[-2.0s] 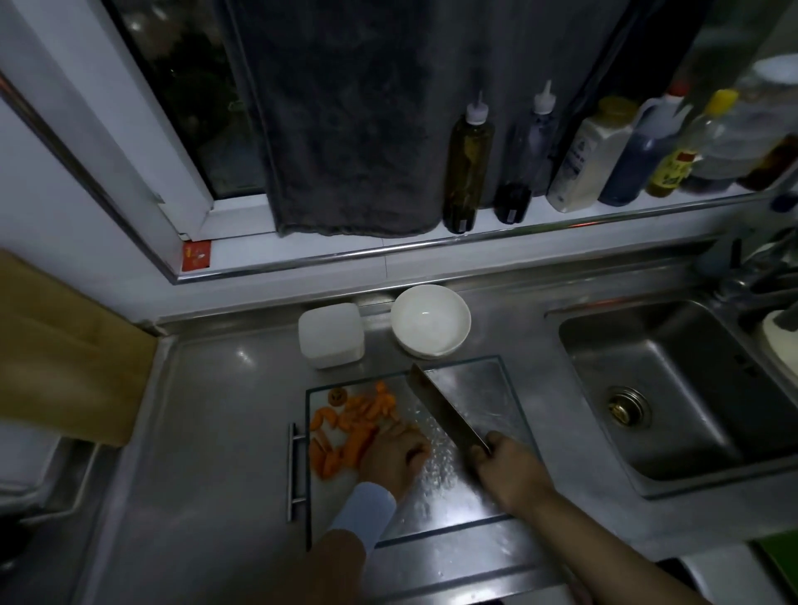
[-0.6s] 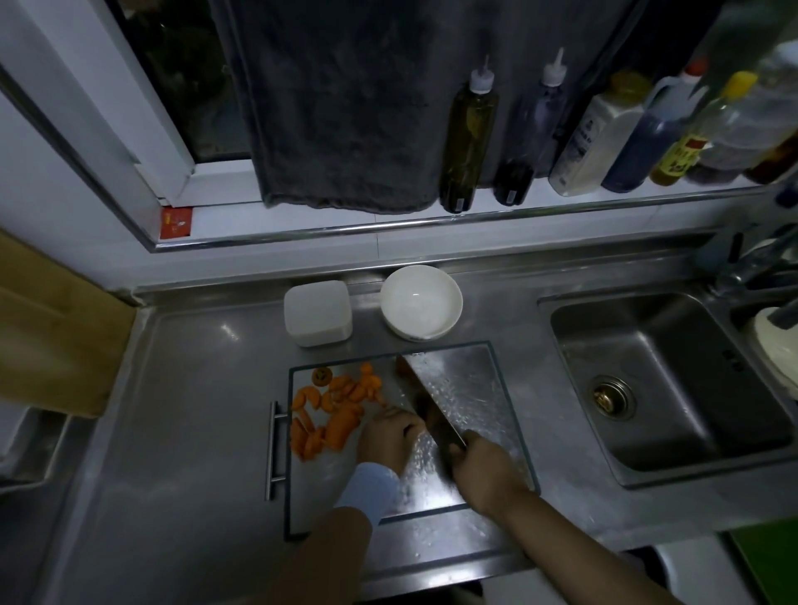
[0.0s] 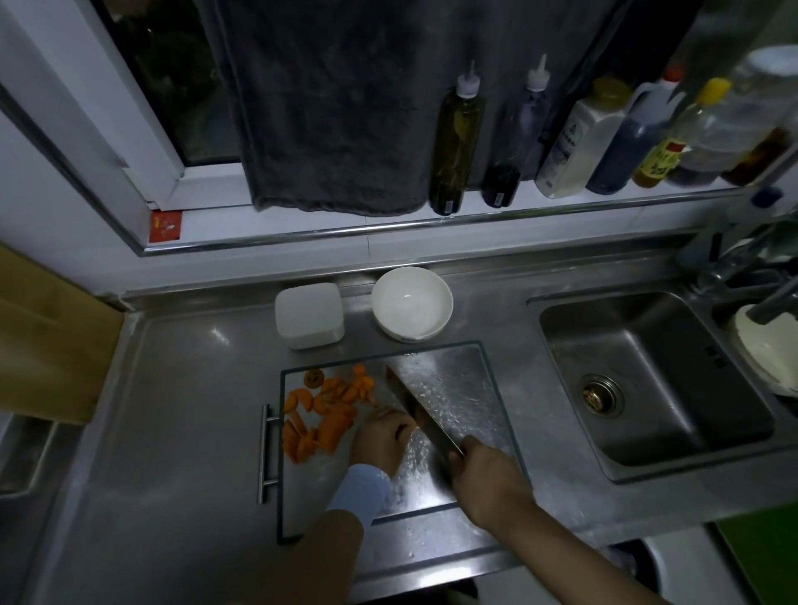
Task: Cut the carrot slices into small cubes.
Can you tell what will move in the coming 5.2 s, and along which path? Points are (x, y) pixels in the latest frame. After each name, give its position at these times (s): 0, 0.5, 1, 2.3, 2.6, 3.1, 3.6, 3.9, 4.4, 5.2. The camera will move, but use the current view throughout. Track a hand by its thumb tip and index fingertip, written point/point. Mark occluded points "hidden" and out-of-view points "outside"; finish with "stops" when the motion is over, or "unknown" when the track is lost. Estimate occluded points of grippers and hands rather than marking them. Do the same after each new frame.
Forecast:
kitchen cleaver: (428, 419) (423, 409) (469, 391) (450, 398) (434, 409) (420, 415) (414, 411) (410, 403) (413, 411) (443, 388)
small bunch of carrot pieces: (411, 430) (410, 428) (450, 403) stops
left hand: (406, 427)/(412, 430) (403, 429)/(409, 434) (437, 395)/(443, 401) (385, 411)/(395, 405) (397, 423)/(406, 417) (399, 427)/(406, 429) (399, 425)/(406, 428) (399, 427)/(406, 427) (397, 425)/(403, 432) (428, 404)/(439, 403)
right hand: (450, 444)/(455, 449) (441, 436)/(443, 438) (495, 406)/(506, 408) (473, 423)/(476, 424) (456, 433)/(467, 444) (442, 440)/(452, 451) (435, 437)/(442, 441) (432, 429)/(438, 431) (437, 436)/(443, 442) (469, 411)/(476, 416)

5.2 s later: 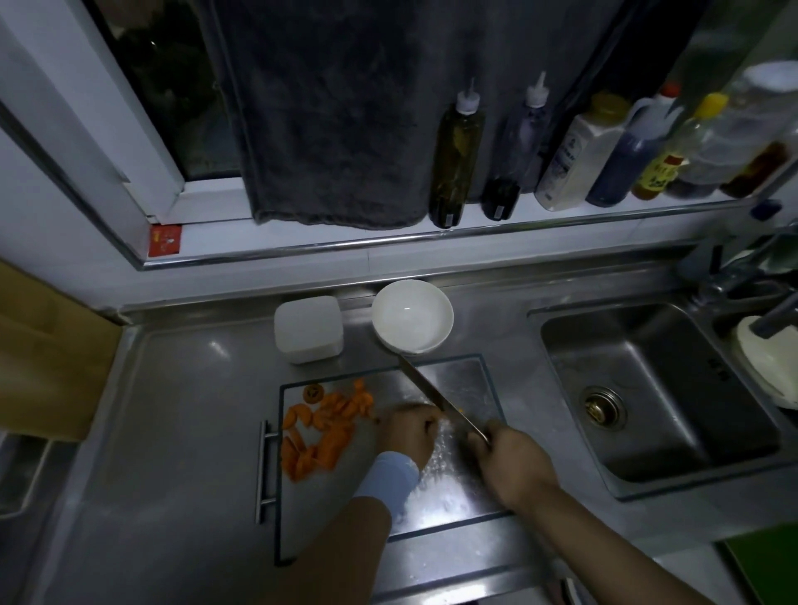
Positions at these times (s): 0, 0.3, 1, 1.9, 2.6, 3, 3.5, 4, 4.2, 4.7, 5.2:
kitchen cleaver: (445, 404) (469, 415) (456, 426) (426, 413) (431, 422) (429, 421) (427, 422) (422, 455) stops
carrot slice: hidden hidden (366, 391) (399, 436) (411, 433) stops
left hand: (430, 420)/(441, 419) (372, 391)/(384, 395) (356, 390)/(376, 381) (396, 453)/(399, 447) (400, 438)/(410, 435) (364, 417)/(365, 395) (391, 474)/(405, 465) (395, 471)/(401, 467) (393, 475)/(402, 469) (397, 462)/(402, 465) (397, 467)/(404, 466)
right hand: (472, 428)/(479, 433) (498, 432)/(510, 427) (480, 446)/(490, 444) (450, 438)/(457, 446) (457, 451)/(463, 456) (456, 451)/(458, 452) (454, 449)/(457, 451) (450, 479)/(460, 481) (451, 483)/(458, 479) (449, 481)/(458, 478) (445, 481)/(453, 481)

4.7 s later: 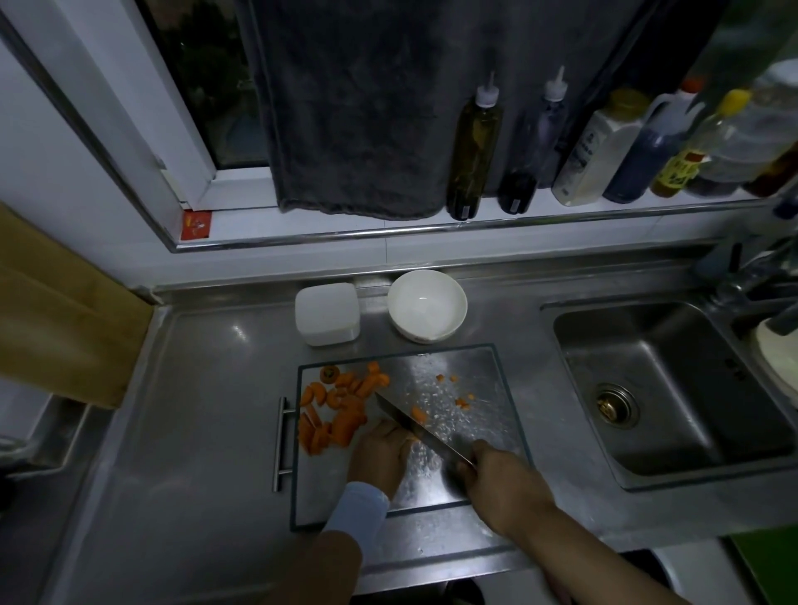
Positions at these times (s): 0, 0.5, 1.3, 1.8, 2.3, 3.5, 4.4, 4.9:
kitchen cleaver: (430, 437) (427, 436) (421, 433) (419, 429) (456, 409) (445, 414) (423, 428) (421, 429)
left hand: (407, 441)/(412, 445) (406, 446)/(414, 445) (403, 446)/(409, 446) (403, 443)/(408, 452) (416, 434)/(421, 424) (413, 436)/(414, 432) (408, 441)/(413, 446) (410, 438)/(414, 445)
right hand: (456, 456)/(465, 455) (452, 456)/(460, 458) (446, 459)/(453, 463) (441, 465)/(445, 471) (482, 438)/(488, 452) (473, 436)/(483, 450) (443, 448)/(458, 449) (451, 463)/(454, 462)

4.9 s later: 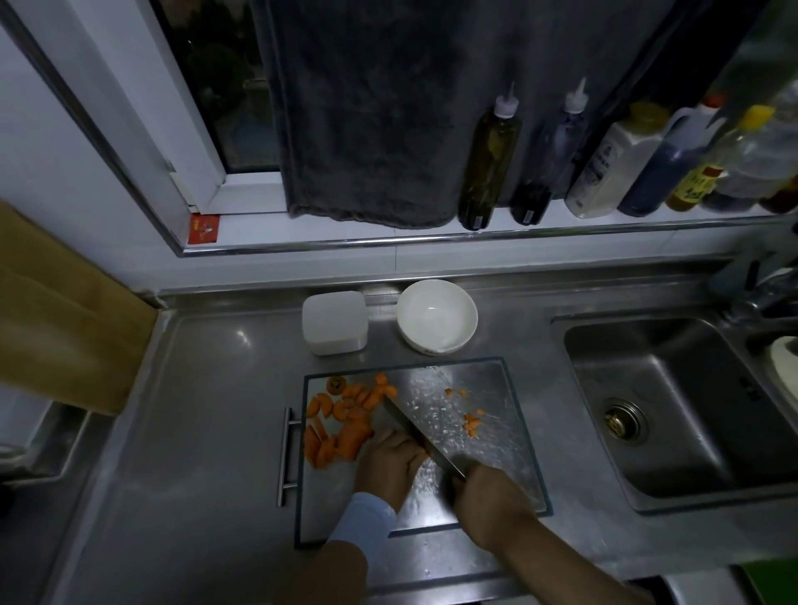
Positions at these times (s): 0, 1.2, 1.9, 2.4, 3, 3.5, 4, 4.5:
kitchen cleaver: (429, 444) (449, 425) (442, 432) (432, 444) (426, 431) (430, 446) (425, 437) (448, 419)
bunch of carrot strips: (423, 454) (425, 450) (425, 447) (427, 448) (425, 447) (422, 450) (422, 454) (441, 439)
left hand: (419, 454)/(422, 461) (420, 446)/(426, 429) (418, 455)/(420, 458) (419, 449)/(421, 453) (416, 459)/(418, 460) (417, 453)/(420, 462) (415, 457)/(419, 457) (426, 442)/(430, 435)
right hand: (461, 481)/(463, 479) (474, 454)/(478, 465) (466, 458)/(473, 467) (467, 478)/(469, 470) (449, 457)/(455, 466) (453, 480)/(465, 486) (448, 472)/(453, 474) (475, 449)/(482, 461)

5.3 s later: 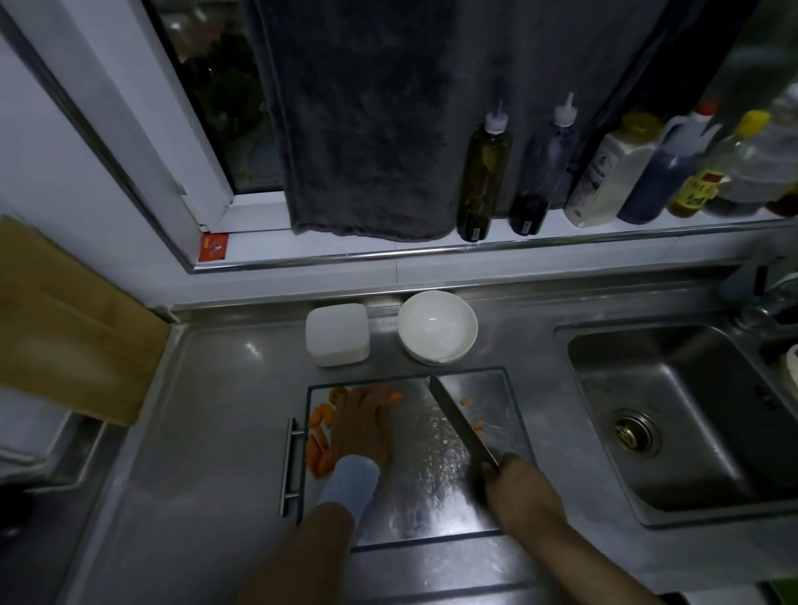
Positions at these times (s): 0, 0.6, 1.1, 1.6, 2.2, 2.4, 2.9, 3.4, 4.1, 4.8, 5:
kitchen cleaver: (463, 428) (449, 422) (454, 432) (456, 436) (454, 435) (449, 430) (460, 416) (458, 423) (443, 430) stops
bunch of carrot strips: (454, 432) (470, 418) stops
left hand: (381, 400)/(394, 393) (414, 424)/(414, 421) (433, 427)/(432, 420) (438, 451)/(441, 458) (439, 482)/(444, 461) (439, 480)/(445, 461) (441, 443)/(443, 438) (440, 439)/(439, 433) (427, 458)/(432, 460) (421, 449)/(427, 458) (424, 450)/(428, 459)
right hand: (486, 457)/(494, 469) (470, 449)/(474, 462) (478, 464)/(480, 471) (483, 461)/(487, 464) (483, 467)/(488, 468) (476, 464)/(478, 461) (484, 446)/(485, 446) (482, 451)/(486, 453) (467, 466)/(473, 467) (463, 462)/(468, 463) (460, 460)/(467, 466)

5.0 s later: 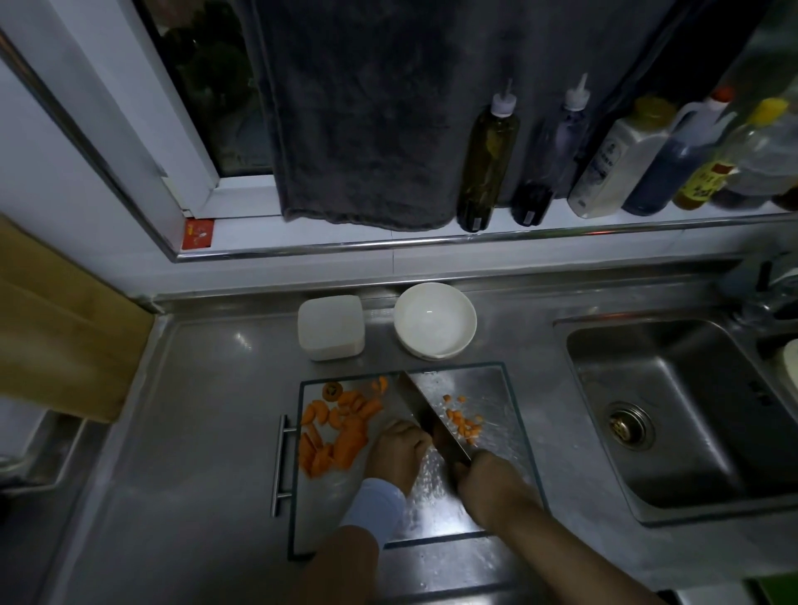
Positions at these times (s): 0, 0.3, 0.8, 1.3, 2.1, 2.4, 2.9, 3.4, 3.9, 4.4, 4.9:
kitchen cleaver: (436, 427) (444, 421) (465, 429) (482, 419) (438, 441) (436, 439) (441, 404) (451, 410) (453, 426) (449, 437) (449, 442)
carrot slice: hidden hidden hidden (423, 459) (424, 450) (427, 449) (424, 441) (424, 441) (428, 441) stops
left hand: (421, 449)/(425, 458) (424, 435)/(430, 437) (404, 419)/(411, 418) (412, 464)/(426, 457) (416, 444)/(422, 437) (418, 443)/(425, 439) (382, 376)/(376, 376) (410, 412)/(419, 407) (414, 438)/(427, 438) (426, 444)/(429, 440) (423, 453)/(431, 449)
right hand: (459, 460)/(465, 466) (467, 450)/(472, 452) (493, 458)/(499, 469) (505, 441)/(513, 453) (465, 466)/(470, 464) (457, 465)/(465, 461) (463, 429)/(465, 423) (473, 439)/(477, 443) (476, 453)/(481, 458) (474, 468)/(478, 473) (472, 471)/(475, 476)

